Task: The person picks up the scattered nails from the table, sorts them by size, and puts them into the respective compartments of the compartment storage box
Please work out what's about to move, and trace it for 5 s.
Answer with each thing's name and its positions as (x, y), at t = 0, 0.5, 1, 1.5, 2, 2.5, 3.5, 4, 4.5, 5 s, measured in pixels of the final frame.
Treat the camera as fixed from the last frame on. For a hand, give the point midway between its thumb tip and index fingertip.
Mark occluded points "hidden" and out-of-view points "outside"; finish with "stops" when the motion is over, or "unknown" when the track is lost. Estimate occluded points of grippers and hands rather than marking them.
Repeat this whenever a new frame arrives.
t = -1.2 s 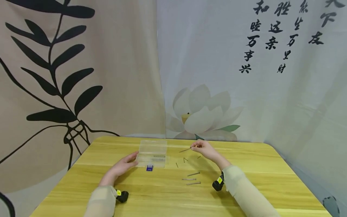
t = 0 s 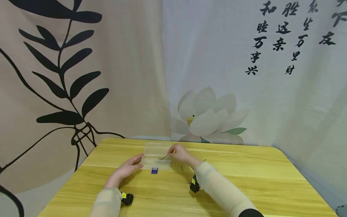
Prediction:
long silver nail: (199, 177) (199, 177) (199, 177) (199, 177) (199, 178) (199, 178) (200, 178) (200, 174) (203, 165) (204, 159)
right hand: (165, 155) (166, 154) (188, 160) (200, 171) (201, 176) (201, 177) (202, 176) (203, 172) (205, 163) (206, 159)

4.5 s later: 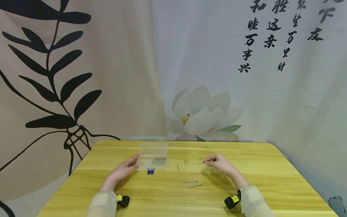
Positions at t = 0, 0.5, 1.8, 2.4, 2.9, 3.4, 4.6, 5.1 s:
long silver nail: (198, 163) (199, 158) (165, 148) (154, 154) (150, 157) (150, 159) hidden hidden
right hand: (201, 162) (201, 158) (167, 147) (155, 152) (152, 155) (153, 155) (195, 177) (197, 183)

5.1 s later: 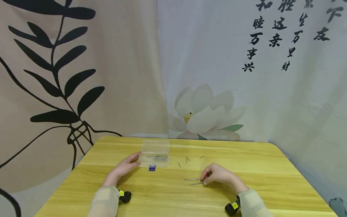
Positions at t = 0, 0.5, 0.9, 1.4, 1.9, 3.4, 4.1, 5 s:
long silver nail: (196, 184) (196, 184) (196, 184) (198, 184) (200, 171) (196, 155) (170, 153) (154, 156)
right hand: (199, 181) (199, 183) (199, 182) (200, 181) (203, 169) (199, 155) (173, 152) (156, 154)

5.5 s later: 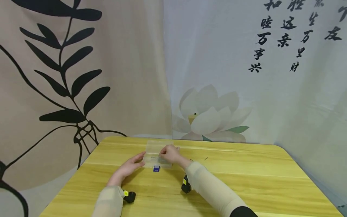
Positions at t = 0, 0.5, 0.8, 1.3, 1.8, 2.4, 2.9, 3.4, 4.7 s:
long silver nail: (196, 181) (196, 181) (196, 181) (196, 181) (196, 181) (197, 180) (197, 183) (198, 184) (205, 165)
right hand: (157, 155) (169, 155) (181, 158) (195, 171) (198, 178) (199, 181) (199, 181) (200, 181) (207, 164)

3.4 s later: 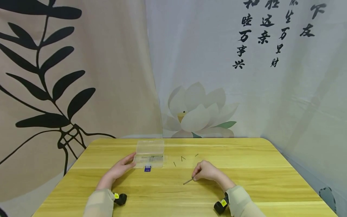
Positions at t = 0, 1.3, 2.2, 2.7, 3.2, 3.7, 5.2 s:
long silver nail: (188, 181) (194, 162) (174, 157) (156, 150) (151, 151) (148, 154) hidden
right hand: (189, 178) (196, 161) (176, 155) (158, 150) (153, 151) (149, 153) (175, 144)

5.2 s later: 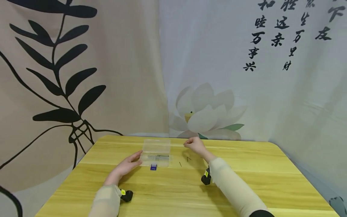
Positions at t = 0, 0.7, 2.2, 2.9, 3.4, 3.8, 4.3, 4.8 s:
small black nail: (202, 156) (202, 156) (203, 156) (203, 155) (205, 146) (204, 142) (205, 139) (205, 139)
right hand: (181, 144) (203, 151) (201, 154) (201, 153) (202, 146) (201, 141) (203, 138) (203, 137)

